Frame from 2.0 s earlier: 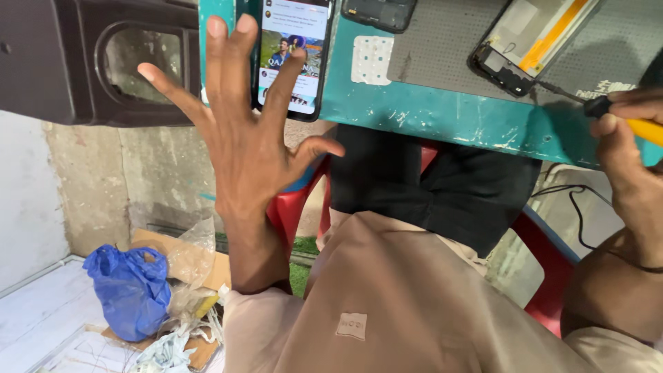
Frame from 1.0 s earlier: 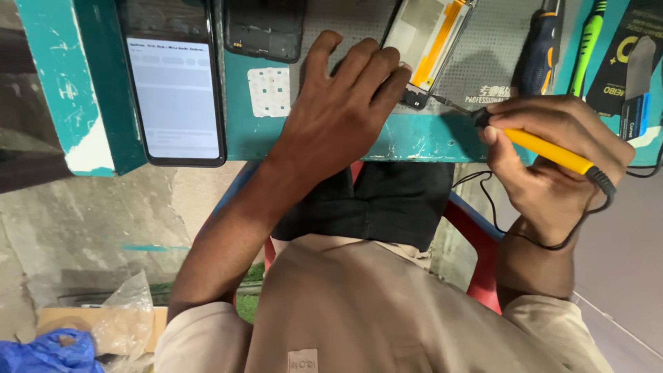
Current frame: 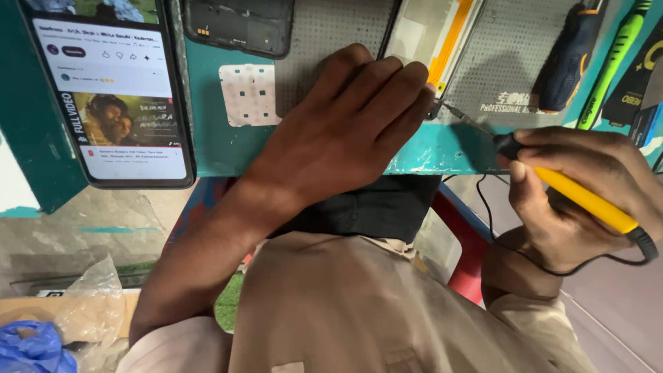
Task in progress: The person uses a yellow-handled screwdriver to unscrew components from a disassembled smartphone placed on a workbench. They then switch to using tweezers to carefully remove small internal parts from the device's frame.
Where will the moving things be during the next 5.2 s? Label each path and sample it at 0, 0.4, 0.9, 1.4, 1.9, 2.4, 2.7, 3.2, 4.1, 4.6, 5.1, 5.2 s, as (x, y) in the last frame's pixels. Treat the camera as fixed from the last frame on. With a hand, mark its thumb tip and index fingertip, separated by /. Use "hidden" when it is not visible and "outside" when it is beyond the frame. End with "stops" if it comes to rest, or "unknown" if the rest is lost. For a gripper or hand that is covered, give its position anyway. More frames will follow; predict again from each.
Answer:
yellow-handled soldering iron (screwdriver-like tool): (549, 176) (545, 182) (540, 182) (542, 190) (538, 185) (538, 180) (540, 180) (540, 178) (552, 164) (562, 151) (597, 182) (580, 182)
disassembled phone frame with orange strip: (433, 39) (437, 34) (466, 36) (462, 36) (456, 39) (454, 40) (459, 38) (457, 39) (448, 51) (442, 61) (453, 60) (456, 55)
left hand: (402, 111)/(418, 87) (393, 96)/(409, 57) (418, 83)/(432, 58) (421, 106)/(426, 80) (403, 98)/(419, 74) (417, 102)/(424, 75) (428, 100)/(431, 73) (419, 95)/(412, 76) (406, 97)/(398, 84) (394, 93)/(392, 91) (401, 93)/(396, 86) (406, 95)/(402, 84)
right hand: (509, 155)/(533, 149) (512, 156)/(533, 148) (508, 159)/(528, 151) (514, 169)/(535, 158) (508, 163)/(531, 152) (510, 161)/(531, 155) (515, 163)/(533, 154) (512, 159)/(530, 154) (518, 148)/(538, 143) (529, 146)/(544, 138) (570, 171)/(591, 158) (558, 178)/(588, 162)

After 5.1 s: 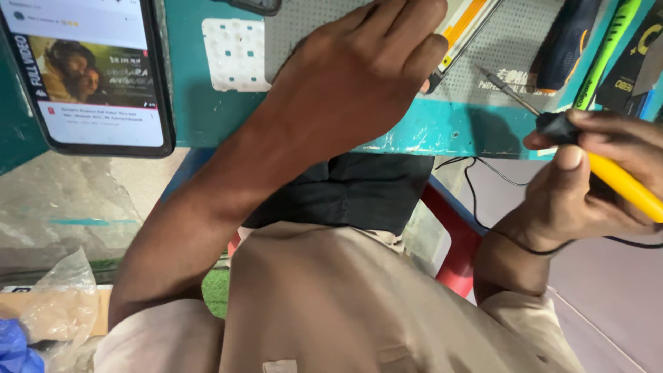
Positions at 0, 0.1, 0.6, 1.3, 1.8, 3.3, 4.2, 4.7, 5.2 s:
yellow-handled soldering iron (screwdriver-like tool): (599, 164) (580, 165) (534, 181) (531, 171) (534, 170) (528, 162) (522, 162) (537, 170) (574, 172)
disassembled phone frame with orange strip: (463, 21) (466, 15) outside outside outside outside outside (466, 0) (470, 27)
left hand: (403, 61)/(398, 52) (409, 64)/(405, 50) (417, 55)/(424, 34) (404, 60)/(416, 40) (403, 63)/(409, 43) (398, 57)/(408, 41) (399, 60)/(406, 42) (400, 69)/(402, 52) (407, 68)/(431, 35)
right hand: (572, 151)/(593, 141) (560, 159)/(589, 146) (523, 174)/(551, 177) (523, 161)/(550, 167) (527, 157)/(553, 164) (515, 160)/(549, 160) (505, 159)/(541, 157) (525, 160)/(555, 167) (566, 174)/(592, 166)

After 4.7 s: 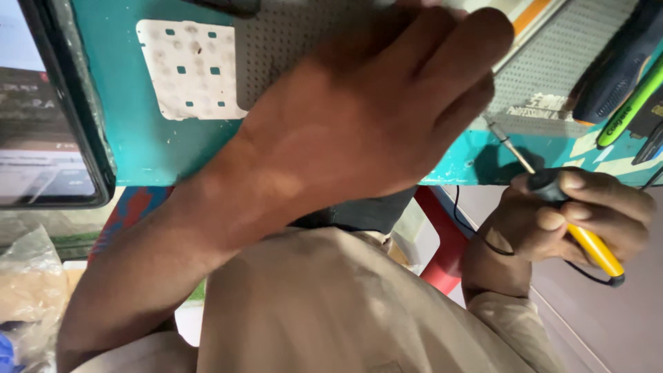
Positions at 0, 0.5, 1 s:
yellow-handled soldering iron (screwdriver-like tool): (565, 212) (605, 212) (601, 210)
disassembled phone frame with orange strip: (523, 16) (524, 56) (529, 65)
left hand: (419, 98)/(423, 75) (428, 99)/(467, 62) (451, 105)/(462, 85)
right hand: (555, 205)/(585, 206) (597, 218)/(625, 204) (591, 214)/(619, 201)

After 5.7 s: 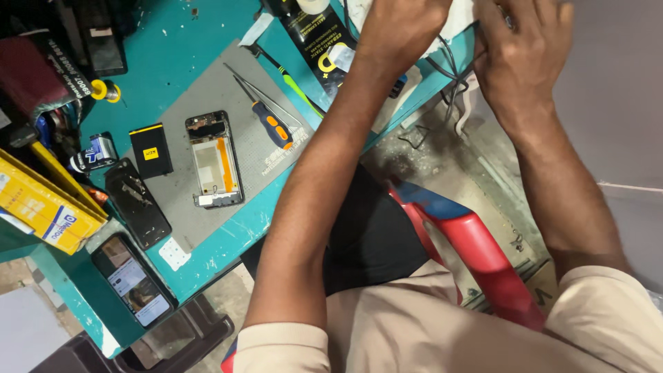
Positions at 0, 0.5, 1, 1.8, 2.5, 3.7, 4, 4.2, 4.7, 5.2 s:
metal tweezers: (261, 94) (261, 94) hidden hidden (264, 140) (244, 151) (244, 152) (243, 154) (213, 158) (195, 156)
disassembled phone frame with orange strip: (213, 160) (213, 160) (213, 160) (199, 152) (211, 155) (209, 156) (208, 156) (208, 157) (207, 160) (203, 166)
right hand: (491, 24)/outside (499, 18)/(484, 4) (470, 64)/(435, 43) (277, 86)/(273, 85) (271, 157)/(275, 139) (246, 155)/(254, 151) (247, 155)/(253, 151) (245, 157)/(252, 152) (220, 164)/(222, 159) (197, 162)/(199, 154)

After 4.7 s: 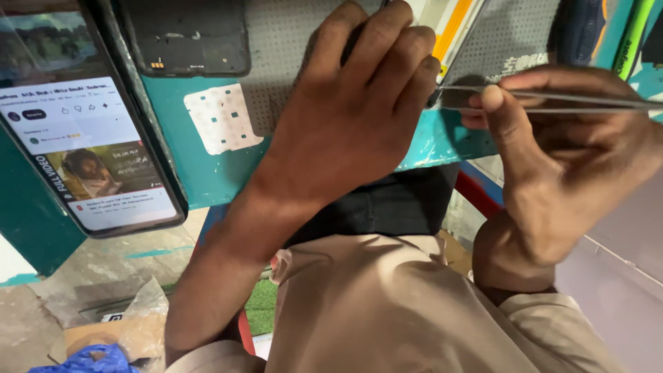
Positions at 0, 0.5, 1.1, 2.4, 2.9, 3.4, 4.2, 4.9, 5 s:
metal tweezers: (559, 102) (533, 49) (562, 151) (542, 110) (543, 121) (539, 116) (543, 100) stops
disassembled phone frame with orange strip: (443, 23) (452, 44) (446, 30) (438, 16) (439, 16) (435, 18) (450, 12) (447, 34) (447, 37)
left hand: (402, 93)/(402, 65) (402, 95)/(412, 73) (409, 97)/(409, 73) (381, 109)/(402, 65) (391, 107)/(406, 64) (394, 106)/(407, 61) (390, 87)/(411, 35) (404, 84)/(443, 23) (399, 86)/(437, 30)
right hand: (499, 88)/(516, 87) (489, 47)/(518, 36) (528, 135)/(539, 110) (495, 107)/(539, 99) (495, 104)/(543, 99) (494, 98)/(530, 95) (490, 90)/(504, 99) stops

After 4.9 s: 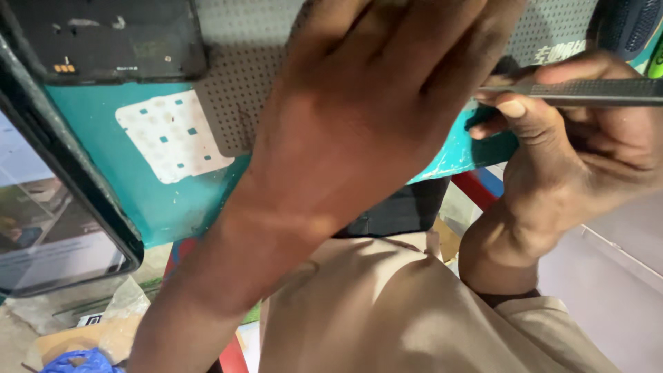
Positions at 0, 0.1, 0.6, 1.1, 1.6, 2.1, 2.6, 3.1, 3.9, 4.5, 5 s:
metal tweezers: (590, 92) (592, 93) (594, 84) (599, 79) (602, 67) (602, 37) (560, 8) (568, 13) (594, 27) (622, 84) (644, 57)
disassembled phone frame with orange strip: (481, 11) (480, 15) (475, 35) (473, 21) (473, 18) (478, 7) (471, 4) (474, 9) (477, 18) (483, 30) (484, 36)
left hand: (416, 79)/outside (409, 82)/(468, 5) (390, 110)/(408, 56) (410, 100)/(418, 53) (412, 103)/(438, 68) (415, 94)/(445, 63) (423, 106)/(447, 58) (428, 111)/(440, 64) (431, 117)/(444, 64) (427, 111)/(448, 60) (436, 99)/(448, 63)
right hand: (518, 83)/(532, 93) (522, 80)/(537, 91) (520, 78)/(536, 84) (513, 75)/(533, 79) (514, 81)/(542, 67) (525, 53)/(568, 32) (515, 35)/(529, 27) (520, 32)/(545, 17) (510, 54)/(516, 54) (509, 80)/(528, 60) (571, 61)/(568, 43)

